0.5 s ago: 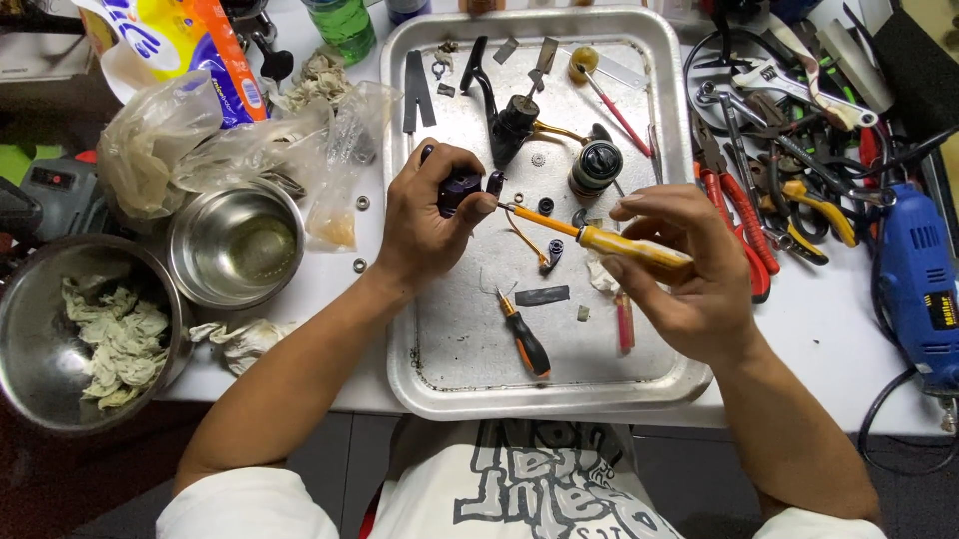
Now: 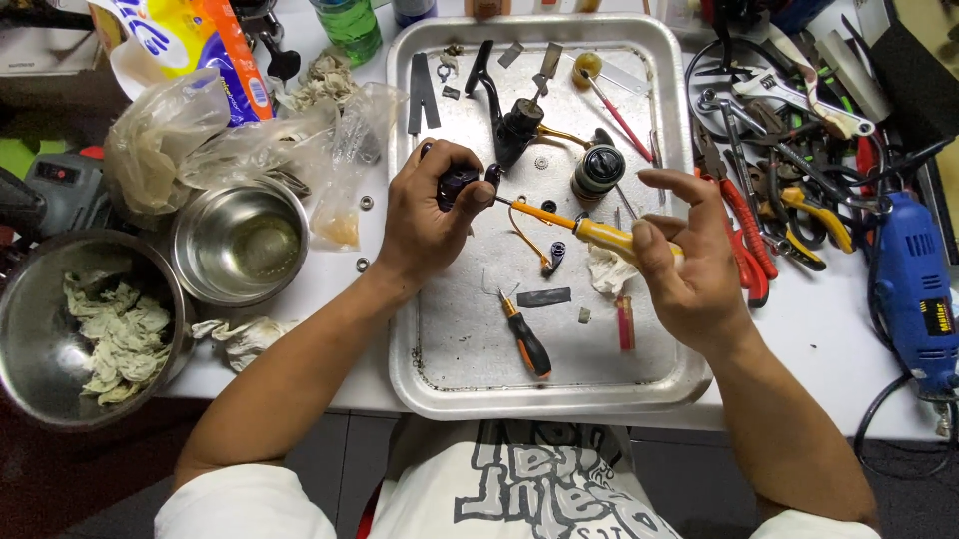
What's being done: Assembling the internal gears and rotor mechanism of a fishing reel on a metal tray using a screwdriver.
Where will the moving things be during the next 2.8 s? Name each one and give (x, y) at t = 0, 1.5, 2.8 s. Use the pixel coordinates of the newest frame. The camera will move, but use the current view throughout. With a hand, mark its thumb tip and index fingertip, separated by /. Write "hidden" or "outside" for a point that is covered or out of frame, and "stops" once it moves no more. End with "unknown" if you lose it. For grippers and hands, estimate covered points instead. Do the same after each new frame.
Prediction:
right hand: (649, 232)/(651, 180) (635, 249)/(667, 176) (624, 246)/(668, 172)

